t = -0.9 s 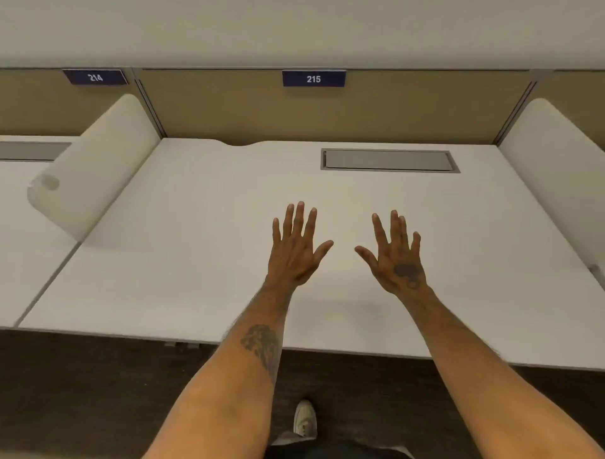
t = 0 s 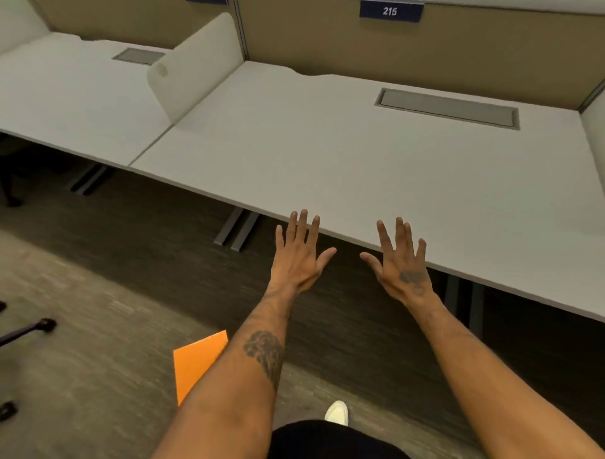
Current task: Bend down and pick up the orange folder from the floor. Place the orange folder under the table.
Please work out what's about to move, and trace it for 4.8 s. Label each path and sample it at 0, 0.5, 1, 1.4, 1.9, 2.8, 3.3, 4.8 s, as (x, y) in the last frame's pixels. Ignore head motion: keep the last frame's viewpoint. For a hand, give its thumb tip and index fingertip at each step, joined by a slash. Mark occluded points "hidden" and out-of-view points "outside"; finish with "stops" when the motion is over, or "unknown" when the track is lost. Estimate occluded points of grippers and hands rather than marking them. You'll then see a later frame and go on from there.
orange folder: (208, 374) (208, 374) (208, 374) (208, 374) (208, 374) (206, 384) (191, 360) (247, 261)
left hand: (332, 251)/(315, 213) (229, 322)/(211, 291) (117, 416)/(105, 384) (140, 426)/(130, 404) (185, 428)/(174, 411) (195, 415)/(179, 413) (170, 383)/(160, 378) (225, 267)/(221, 259)
right hand: (365, 255)/(383, 225) (270, 310)/(284, 275) (158, 401)/(184, 362) (164, 419)/(185, 385) (204, 417)/(213, 392) (222, 399)/(235, 386) (205, 375)/(219, 366) (250, 278)/(256, 278)

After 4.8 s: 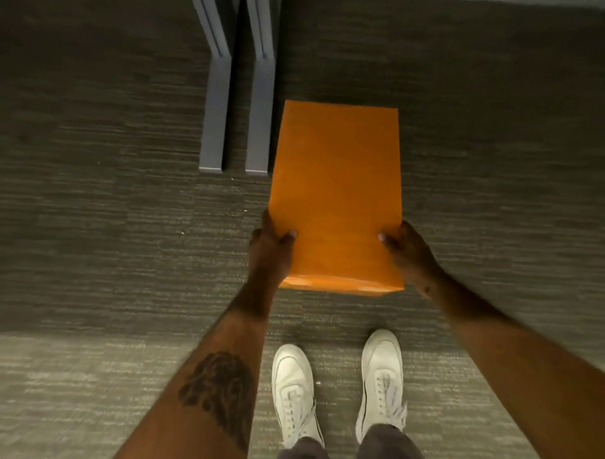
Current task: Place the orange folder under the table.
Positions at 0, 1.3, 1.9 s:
orange folder: (338, 191) (334, 152) (333, 146)
left hand: (290, 227)/(263, 207) (325, 205)/(303, 170) (315, 200)/(280, 179)
right hand: (379, 234)/(384, 227) (349, 204)/(372, 175) (366, 195)/(371, 193)

